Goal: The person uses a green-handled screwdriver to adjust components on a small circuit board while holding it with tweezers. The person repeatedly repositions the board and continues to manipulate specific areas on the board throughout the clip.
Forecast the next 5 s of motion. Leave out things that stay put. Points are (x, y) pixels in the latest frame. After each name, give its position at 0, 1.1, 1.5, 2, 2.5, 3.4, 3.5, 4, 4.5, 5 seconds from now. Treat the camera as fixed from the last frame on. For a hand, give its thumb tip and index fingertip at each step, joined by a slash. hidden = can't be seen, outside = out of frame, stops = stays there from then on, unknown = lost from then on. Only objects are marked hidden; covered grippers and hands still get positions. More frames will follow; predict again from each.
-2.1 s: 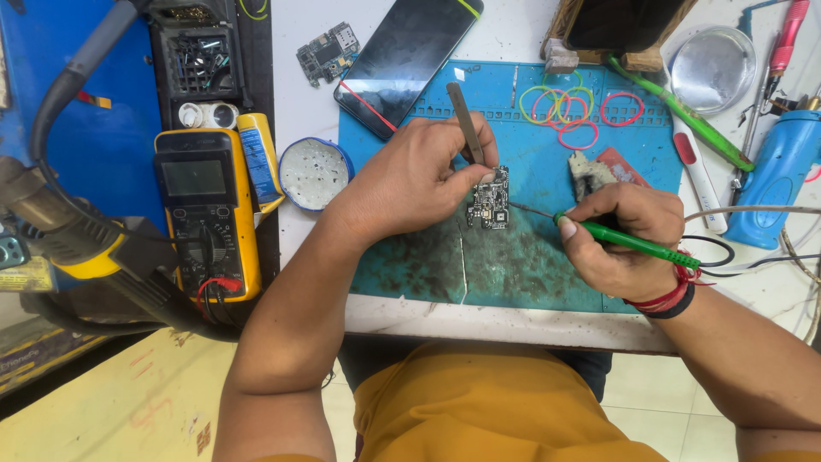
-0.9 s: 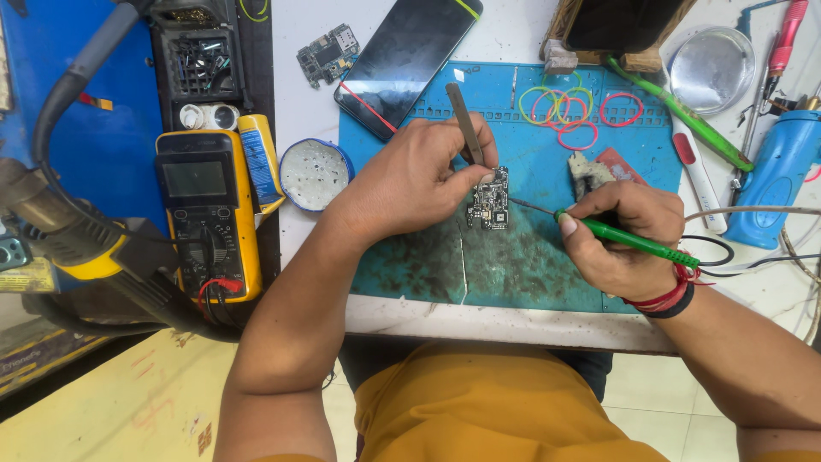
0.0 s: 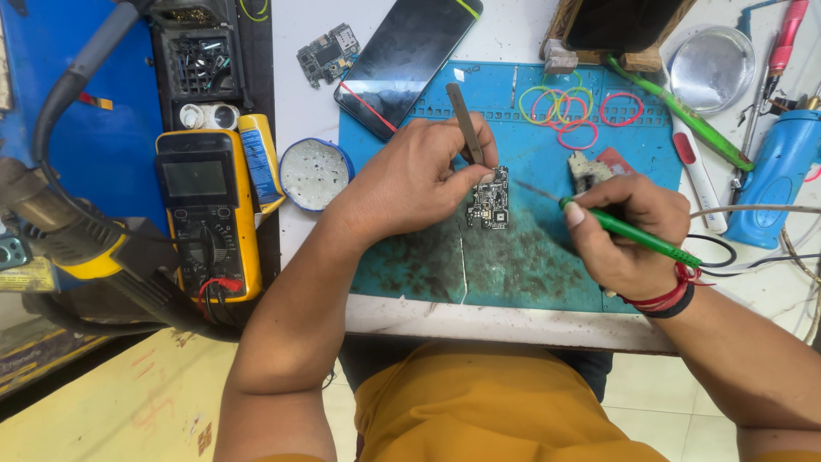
green-handled screwdriver-like tool: (614, 226) (532, 226) (535, 225) (592, 232) (590, 242) stops
metal tweezers: (467, 128) (407, 252) (420, 249) (415, 242) (420, 238) stops
small black circuit board: (490, 200) (500, 218) (497, 220) (500, 213) (497, 205) stops
left hand: (487, 174)/(483, 163) (457, 245)/(444, 233) (470, 243)/(457, 233) (458, 233)/(451, 224) stops
right hand: (574, 204)/(586, 201) (528, 244)/(515, 218) (523, 244)/(514, 216) (562, 222)/(554, 190) (551, 229)/(567, 228) (544, 234)/(559, 234) stops

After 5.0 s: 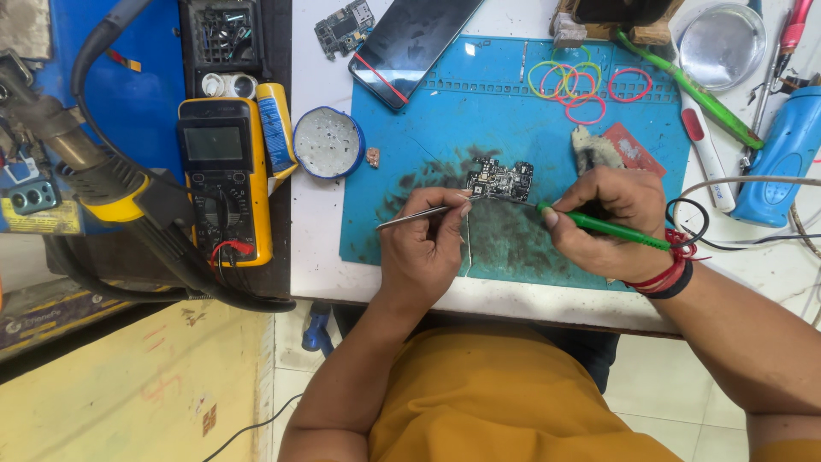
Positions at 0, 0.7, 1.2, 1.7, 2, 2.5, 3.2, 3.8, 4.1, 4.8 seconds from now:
green-handled screwdriver-like tool: (591, 223) (599, 224) (571, 201) (548, 164) (536, 171) (557, 168) (571, 148) (615, 167) (606, 196) (600, 204)
metal tweezers: (425, 213) (423, 213) (424, 211) (421, 212) (422, 210) (399, 139) (430, 75) (438, 93) (440, 93) (444, 99)
small black circuit board: (502, 181) (500, 181) (500, 179) (486, 172) (478, 170) (488, 180) (496, 174) (493, 169) (489, 162) (489, 161)
left hand: (463, 204)/(457, 200) (462, 205)/(457, 200) (462, 203)/(455, 198) (464, 204)/(458, 198) (467, 205)/(463, 196) (450, 142)/(440, 132) (477, 104)/(467, 90) (482, 130)/(473, 124) (481, 133)/(472, 127) (478, 136)/(471, 133)
right hand: (553, 211)/(570, 213) (558, 209)/(578, 212) (541, 199)/(538, 182) (521, 180)/(519, 151) (536, 193)/(523, 159) (522, 219)/(544, 156) (505, 228)/(551, 137) (605, 165)/(595, 121) (568, 182)/(580, 171) (561, 197)/(574, 188)

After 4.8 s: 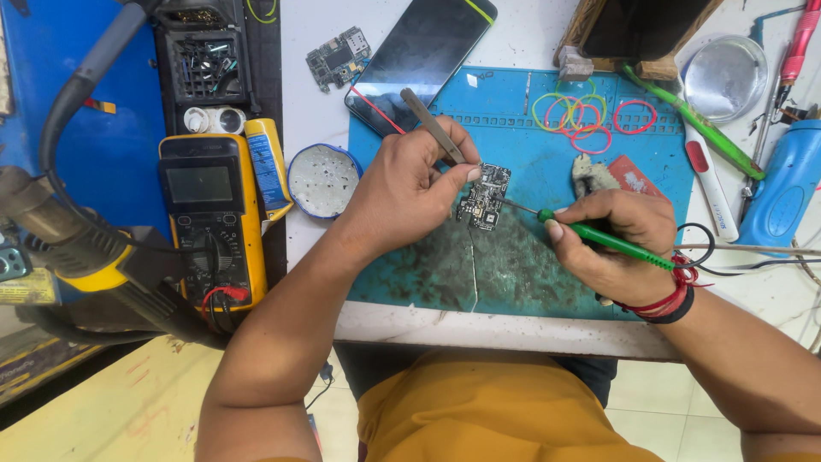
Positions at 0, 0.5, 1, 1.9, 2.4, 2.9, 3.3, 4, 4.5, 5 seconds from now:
green-handled screwdriver-like tool: (594, 235) (596, 234) (595, 236) (594, 235) (594, 237) (575, 258) (571, 261) (559, 213) (544, 225) (539, 208)
metal tweezers: (437, 132) (436, 130) (436, 132) (436, 133) (436, 134) (434, 136) (435, 137) (441, 142) (443, 149) (443, 149)
right hand: (555, 226)/(568, 218) (556, 224)/(569, 216) (556, 224)/(568, 218) (556, 226)/(567, 217) (554, 226)/(565, 218) (544, 243)/(552, 236) (540, 243)/(548, 236) (541, 225)/(539, 192) (520, 232)/(520, 203) (506, 233)/(517, 194)

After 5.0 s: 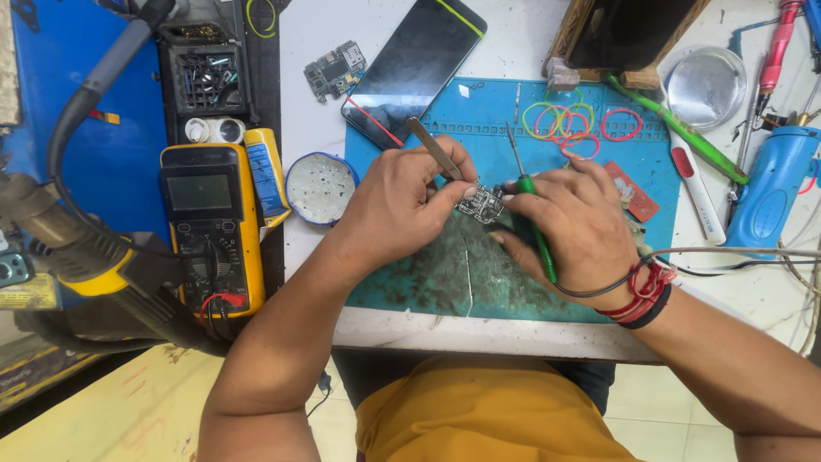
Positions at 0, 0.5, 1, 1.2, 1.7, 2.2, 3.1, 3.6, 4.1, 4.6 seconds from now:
green-handled screwdriver-like tool: (534, 212) (608, 248) (582, 252) (579, 253) (577, 259) (571, 265) (570, 266) (571, 263) (601, 238) (580, 251)
right hand: (501, 237)/(512, 198) (563, 229)/(570, 212) (540, 240)/(557, 229) (538, 241)/(554, 232) (537, 242)/(553, 236) (534, 246)/(547, 242) (534, 248)/(545, 243) (536, 247)/(546, 242) (555, 226)/(567, 211) (535, 241)/(549, 228)

